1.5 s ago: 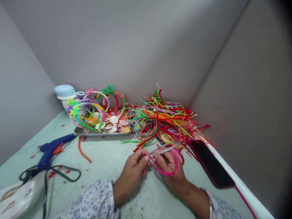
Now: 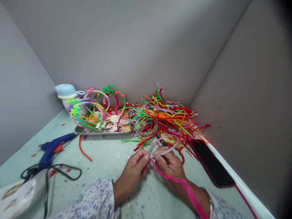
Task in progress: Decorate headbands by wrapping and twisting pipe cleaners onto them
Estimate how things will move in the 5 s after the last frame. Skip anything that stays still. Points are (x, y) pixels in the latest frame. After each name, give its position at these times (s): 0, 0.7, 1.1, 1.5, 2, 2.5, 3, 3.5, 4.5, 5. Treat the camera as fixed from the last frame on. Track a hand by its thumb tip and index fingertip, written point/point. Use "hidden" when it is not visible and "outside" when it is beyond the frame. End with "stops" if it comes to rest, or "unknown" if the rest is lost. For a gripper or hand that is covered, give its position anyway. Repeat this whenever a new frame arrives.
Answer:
pink pipe cleaner: (180, 181) (174, 176) (190, 177) (171, 163) (187, 163) (177, 151) (174, 145) (156, 131) (154, 130) (153, 129)
thin grey headband: (165, 143) (165, 144) (161, 144) (160, 144) (162, 143) (163, 149) (163, 150) (164, 149) (164, 150) (164, 151)
left hand: (149, 155)/(149, 165) (149, 155)/(147, 167) (148, 156)/(147, 166) (148, 156)/(146, 166) (152, 159)/(150, 162) (149, 157)/(149, 157) (148, 157)/(149, 158) (149, 156)/(147, 161) (150, 157)/(148, 163) (148, 158)/(146, 165)

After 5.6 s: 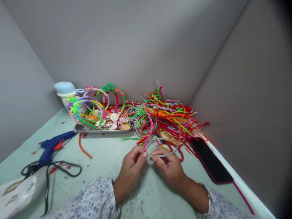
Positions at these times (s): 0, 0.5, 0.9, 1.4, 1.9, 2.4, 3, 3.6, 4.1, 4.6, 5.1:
pink pipe cleaner: (152, 126) (152, 125) (152, 126) (153, 126) (156, 126) (158, 127) (159, 128) (157, 127) stops
left hand: (147, 153)/(145, 162) (145, 151)/(143, 161) (145, 153)/(143, 160) (147, 151)/(145, 159) (148, 155)/(147, 153) (148, 155)/(150, 154) stops
right hand: (154, 157)/(151, 157) (152, 157)/(149, 158) (153, 163)/(147, 161) (154, 158)/(151, 157) (157, 154)/(153, 155) stops

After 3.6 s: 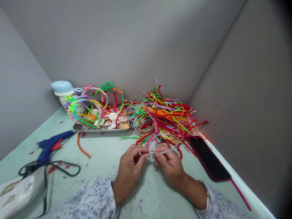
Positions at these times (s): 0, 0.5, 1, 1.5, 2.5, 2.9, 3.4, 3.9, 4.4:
left hand: (146, 154)/(150, 153) (146, 154)/(149, 153) (146, 154)/(149, 155) (147, 153)/(150, 154) (147, 155)/(150, 154) (147, 155)/(150, 159) stops
right hand: (156, 153)/(152, 155) (156, 155)/(151, 155) (155, 156)/(150, 156) (155, 155)/(152, 156) (155, 155)/(151, 156) (155, 156)/(150, 156) (156, 156)/(151, 154) (156, 155)/(148, 147) (155, 157)/(147, 150)

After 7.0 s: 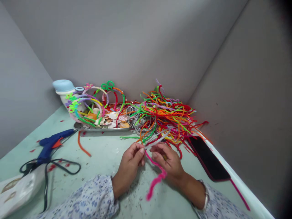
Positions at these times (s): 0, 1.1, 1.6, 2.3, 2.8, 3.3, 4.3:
pink pipe cleaner: (162, 170) (173, 184) (175, 186) (161, 183) (168, 189) (176, 166) (159, 129)
left hand: (145, 148)/(146, 152) (148, 152)/(149, 161) (149, 154)/(149, 162) (148, 154)/(153, 165) (145, 153)/(147, 159) (149, 153)/(148, 153) (149, 154)/(146, 156)
right hand: (154, 153)/(151, 148) (156, 150)/(152, 151) (155, 150)/(151, 152) (154, 154)/(149, 154) (155, 151)/(151, 152) (156, 147)/(153, 148) (156, 149)/(153, 151)

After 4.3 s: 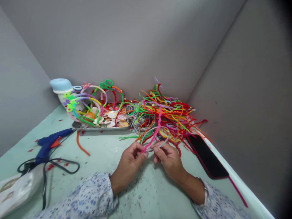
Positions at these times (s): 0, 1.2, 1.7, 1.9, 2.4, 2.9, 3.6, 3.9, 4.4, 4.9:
pink pipe cleaner: (158, 128) (152, 130) (153, 128) (153, 130) (157, 129) (158, 130) stops
left hand: (148, 152)/(145, 154) (148, 150)/(144, 154) (146, 148)/(144, 154) (145, 148)/(143, 154) (146, 149)/(143, 156) (146, 148)/(145, 147) (146, 149)/(145, 148) stops
right hand: (155, 148)/(152, 150) (155, 149)/(151, 149) (156, 146)/(153, 148) (155, 148)/(152, 149) (153, 155)/(150, 154) (157, 146)/(155, 147) stops

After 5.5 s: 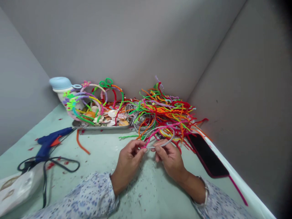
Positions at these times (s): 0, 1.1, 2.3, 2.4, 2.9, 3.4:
pink pipe cleaner: (162, 127) (168, 136) (168, 136) (168, 136) (168, 137) (161, 139)
thin grey headband: (160, 137) (159, 137) (158, 136) (158, 136) (157, 137) (152, 132)
left hand: (145, 148)/(146, 147) (146, 149)/(147, 150) (146, 148)/(148, 153) (146, 148)/(148, 154) (145, 148)/(146, 154) (139, 142)/(142, 146)
right hand: (157, 146)/(154, 147) (156, 146)/(153, 148) (157, 145)/(154, 148) (157, 145)/(154, 148) (155, 147)/(152, 149) (151, 153)/(148, 149)

